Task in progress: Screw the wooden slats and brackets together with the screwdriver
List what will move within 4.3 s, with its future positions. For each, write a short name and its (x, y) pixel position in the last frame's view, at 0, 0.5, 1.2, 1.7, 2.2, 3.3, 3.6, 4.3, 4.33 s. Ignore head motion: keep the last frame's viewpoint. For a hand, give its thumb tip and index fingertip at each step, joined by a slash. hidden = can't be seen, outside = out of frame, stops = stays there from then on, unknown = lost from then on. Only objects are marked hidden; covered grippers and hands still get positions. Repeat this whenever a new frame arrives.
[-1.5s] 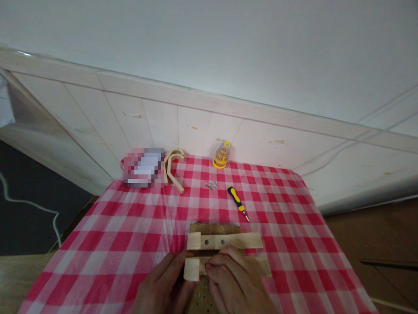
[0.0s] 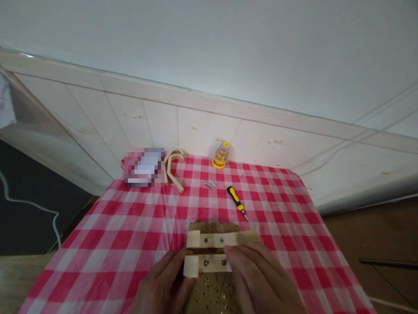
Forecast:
yellow and black screwdriver: (237, 201) (237, 201) (237, 201) (234, 194) (254, 192) (261, 238) (261, 242) (268, 266) (270, 267)
wooden board with curved slats attached: (213, 270) (217, 269) (218, 270) (217, 271) (218, 269) (217, 262) (217, 267) stops
left hand: (190, 268)/(193, 250) (190, 268)/(193, 249) (193, 266)/(194, 252) (195, 266)/(194, 255) (196, 266)/(196, 251) (158, 178)/(145, 170) (152, 187)/(148, 184) (188, 271)/(184, 223) (189, 269)/(186, 221)
right hand: (235, 270)/(222, 251) (263, 230)/(252, 229) (249, 202)/(245, 199) (234, 198)/(233, 193) (254, 188)/(249, 171) (258, 226)/(257, 222) (256, 231)/(255, 227) (261, 247)/(258, 242) (262, 248)/(258, 243)

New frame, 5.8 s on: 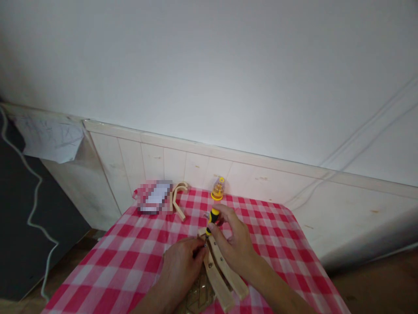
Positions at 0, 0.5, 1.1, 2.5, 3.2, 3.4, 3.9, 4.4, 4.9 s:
yellow and black screwdriver: (212, 222) (210, 226) (209, 226) (209, 228) stops
right hand: (214, 223)/(211, 207) (214, 226)/(211, 212) (214, 228)/(210, 212) (208, 227)/(206, 218) (213, 229)/(211, 220) (213, 228)/(212, 222) (215, 232)/(206, 219) (213, 231)/(210, 222) (209, 231)/(205, 225)

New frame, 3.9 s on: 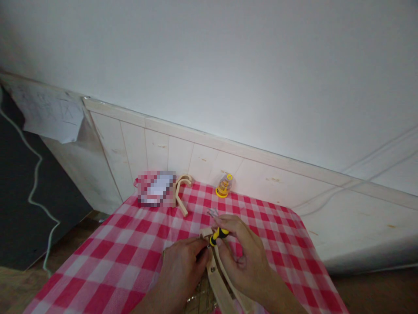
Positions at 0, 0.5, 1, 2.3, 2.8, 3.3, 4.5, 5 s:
right hand: (224, 238)/(215, 224) (221, 236)/(219, 227) (217, 236)/(213, 230) (218, 233)/(218, 220) (218, 237)/(214, 228) (222, 234)/(217, 223) (214, 233)/(211, 223) (221, 234)/(211, 215)

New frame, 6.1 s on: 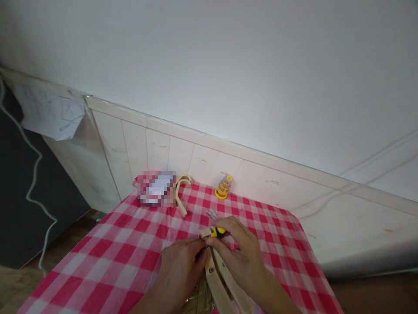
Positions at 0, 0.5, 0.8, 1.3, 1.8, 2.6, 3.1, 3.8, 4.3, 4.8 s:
right hand: (210, 236)/(210, 227) (222, 232)/(213, 217) (218, 233)/(214, 224) (214, 236)/(211, 228) (211, 235)/(210, 232) (218, 234)/(211, 220) (215, 235)/(210, 223) (219, 236)/(213, 222) (217, 236)/(214, 220) (214, 237)/(212, 232)

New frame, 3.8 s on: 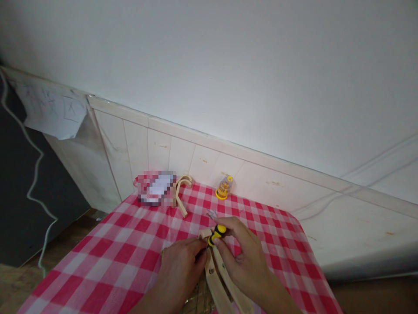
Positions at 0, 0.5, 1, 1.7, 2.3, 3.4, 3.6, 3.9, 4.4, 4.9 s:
right hand: (220, 237)/(214, 223) (217, 237)/(215, 221) (214, 238)/(213, 233) (223, 238)/(209, 225) (221, 241)/(209, 224) (219, 240)/(209, 222) (218, 240)/(210, 222) (217, 238)/(211, 221) (219, 239)/(211, 217) (217, 237)/(212, 230)

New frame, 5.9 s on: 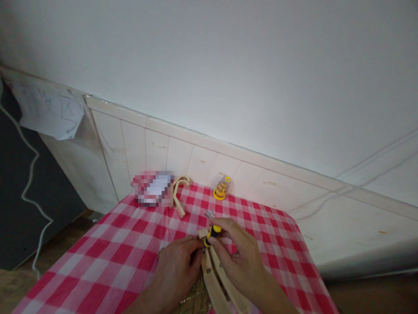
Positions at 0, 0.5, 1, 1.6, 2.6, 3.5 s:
right hand: (215, 237)/(209, 222) (211, 236)/(209, 222) (217, 239)/(206, 226) (215, 237)/(208, 224) (215, 239)/(210, 233) (216, 244)/(206, 227)

